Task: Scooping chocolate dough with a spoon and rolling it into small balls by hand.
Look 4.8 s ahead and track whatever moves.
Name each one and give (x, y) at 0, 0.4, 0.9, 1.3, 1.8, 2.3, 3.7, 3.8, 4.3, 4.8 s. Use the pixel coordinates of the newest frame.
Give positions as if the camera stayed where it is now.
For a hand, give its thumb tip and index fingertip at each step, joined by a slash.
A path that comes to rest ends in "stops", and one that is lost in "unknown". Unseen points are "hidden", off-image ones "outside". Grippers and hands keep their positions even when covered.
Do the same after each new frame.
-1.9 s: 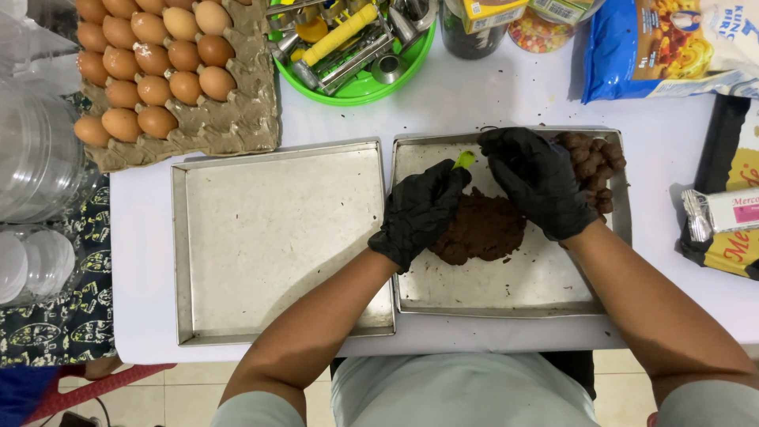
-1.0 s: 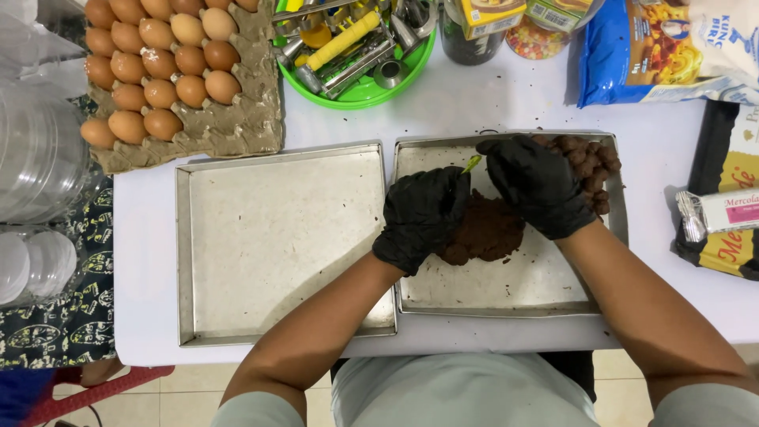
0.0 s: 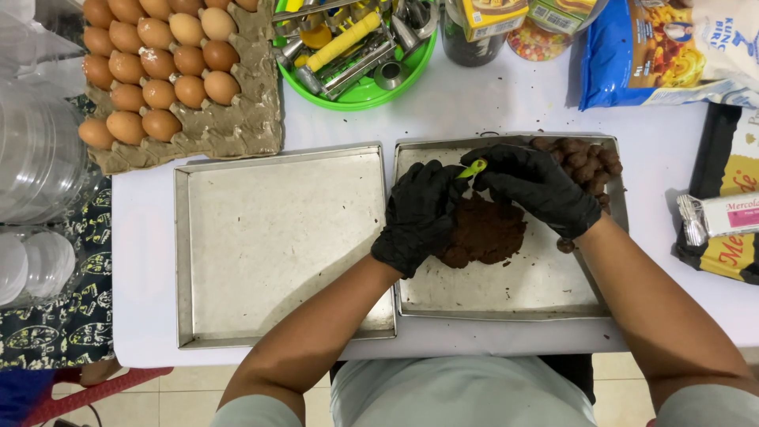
small green measuring spoon: (472, 168) (469, 170) (462, 157) (464, 159) (454, 156) (454, 156) (433, 146) stops
left hand: (462, 203)/(447, 165) (450, 213)/(447, 171) (446, 194)/(449, 166) (446, 183)/(444, 164) (454, 181)/(440, 156) (454, 184)/(441, 159) (440, 174)/(425, 148) (443, 172)/(423, 149) (436, 169)/(423, 152) (434, 173)/(423, 148)
right hand: (477, 180)/(470, 168) (464, 190)/(459, 163) (476, 195)/(467, 160) (499, 157)/(487, 151) (499, 157)/(486, 145) (484, 188)/(473, 168) (486, 197)/(468, 176) (486, 209)/(465, 187) (485, 248)/(469, 203) (458, 232)/(457, 194)

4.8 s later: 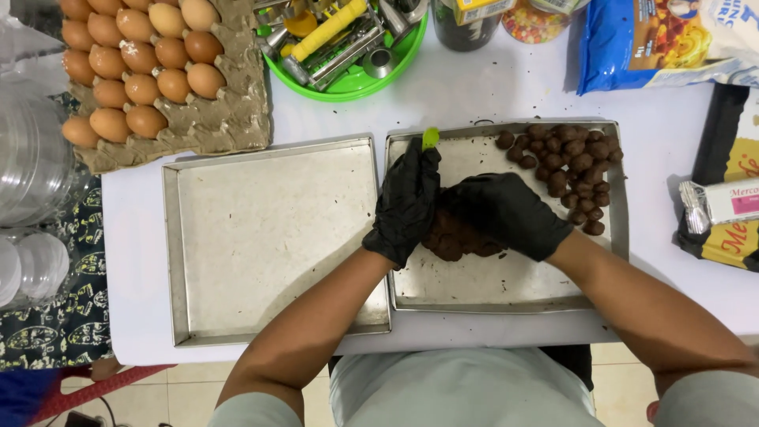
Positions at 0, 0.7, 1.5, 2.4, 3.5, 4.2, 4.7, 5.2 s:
small green measuring spoon: (431, 139) (459, 159) (456, 165) (453, 161) hidden (446, 154) (447, 154) (455, 154)
small chocolate dough ball: hidden hidden hidden (460, 156) (460, 157) (451, 146) (453, 147) (471, 145)
left hand: (431, 164)/(419, 138) (450, 175)/(447, 150) (448, 174)/(454, 169) (440, 178)/(454, 162) (442, 180)/(457, 180) (442, 179)/(452, 167) (442, 176)/(447, 156) (447, 174)/(453, 160)
right hand: (456, 223)/(454, 185) (474, 169)/(469, 147) (473, 178)/(465, 151) (472, 163)/(466, 148) (474, 162)/(470, 149) (473, 218)/(463, 186) (473, 199)/(466, 174) (468, 176)/(468, 147)

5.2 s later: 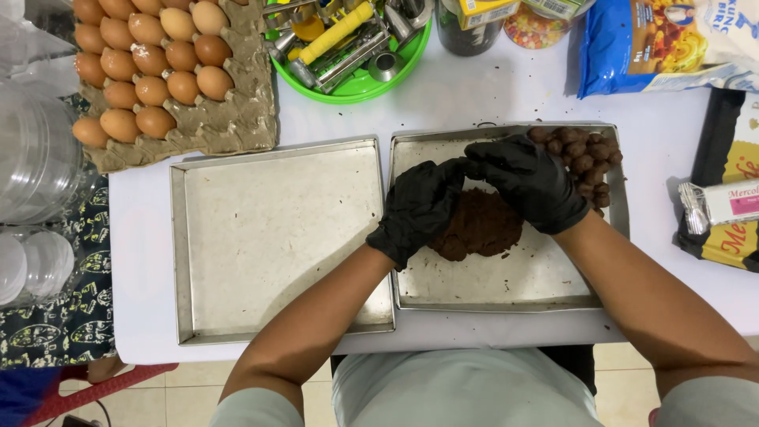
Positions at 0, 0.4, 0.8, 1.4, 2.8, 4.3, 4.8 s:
small green measuring spoon: (458, 155) (464, 155) (458, 157) (460, 163) (464, 173) (444, 143) (448, 144)
small chocolate dough ball: (474, 147) (492, 144) (470, 157) (467, 162) (471, 178) hidden hidden
left hand: (449, 175)/(455, 161) (447, 171)/(452, 157) (446, 172)/(452, 163) (448, 176)/(455, 168) (448, 178)/(454, 162) (432, 165)/(431, 139) (433, 173)/(442, 149)
right hand: (471, 176)/(471, 148) (481, 161)/(493, 128) (494, 154)/(472, 144) (492, 155)/(475, 143) (478, 169)/(465, 150) (489, 179)/(479, 152) (497, 179)/(484, 161)

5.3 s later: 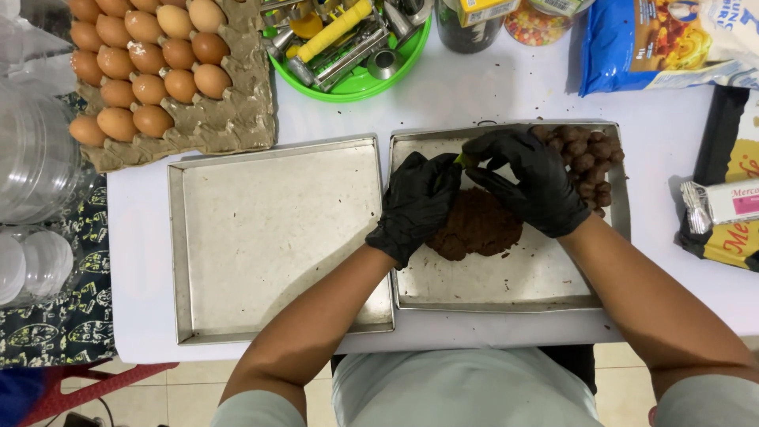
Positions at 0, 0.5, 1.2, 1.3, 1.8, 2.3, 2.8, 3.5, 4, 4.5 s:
small chocolate dough ball: hidden hidden hidden (491, 143) (471, 157) (469, 157) (471, 159) (515, 136) (557, 114) hidden
right hand: (472, 168)/(469, 156) (474, 162)/(467, 143) (473, 161)/(466, 147) (492, 145)/(492, 122) (473, 164)/(471, 151) (472, 167)/(468, 136) (472, 161)/(472, 138) (469, 175)/(465, 156) (566, 119)/(561, 94) (527, 146)/(508, 132)

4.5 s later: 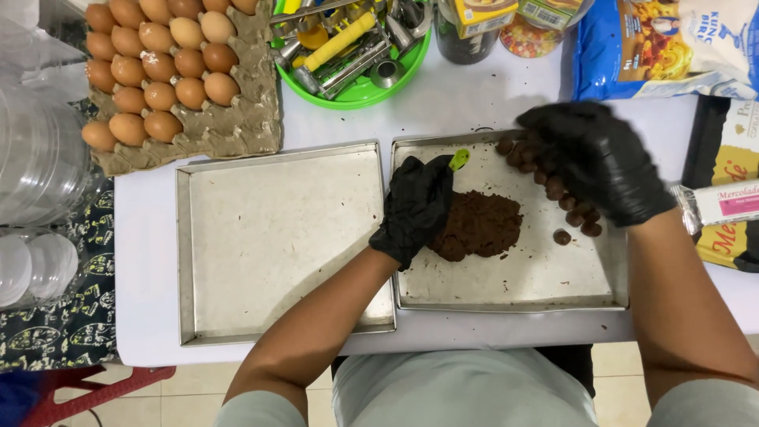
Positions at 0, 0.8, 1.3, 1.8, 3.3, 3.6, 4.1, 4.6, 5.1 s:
small green measuring spoon: (458, 159) (436, 147) (459, 163) (460, 166) (459, 164) (461, 164) (445, 157) (445, 153) (460, 161)
small chocolate dough ball: hidden hidden hidden hidden (469, 161) (470, 160) (452, 151) (451, 147) (459, 150)
left hand: (443, 175)/(446, 162) (439, 177)/(422, 148) (448, 174)/(453, 165) (451, 181)/(457, 166) (451, 178)/(455, 163) (452, 176)/(456, 159) (451, 166)/(442, 145) (448, 165)/(437, 143) (449, 175)/(455, 164)
right hand: (527, 150)/(508, 137) (498, 209)/(481, 205) (478, 164)/(472, 150) (482, 167)/(468, 158) (467, 175)/(472, 135) (478, 164)/(473, 149) (493, 145)/(483, 125) (492, 203)/(483, 187) (474, 175)/(468, 144)

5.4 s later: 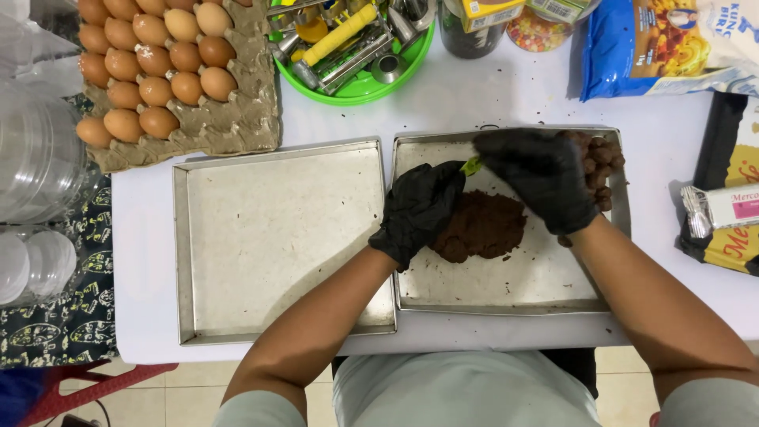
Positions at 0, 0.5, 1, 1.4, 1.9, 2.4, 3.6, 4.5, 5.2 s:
small chocolate dough ball: (468, 154) (478, 158) (469, 164) (473, 164) (473, 165) (487, 155) hidden (472, 166) hidden
right hand: (494, 163)/(483, 125) (475, 166)/(474, 139) (484, 167)/(472, 157) (476, 176)/(466, 150) (475, 176)/(467, 154) (486, 156)/(483, 142) (479, 170)/(475, 156) (476, 185)/(472, 156) (482, 173)/(478, 146)

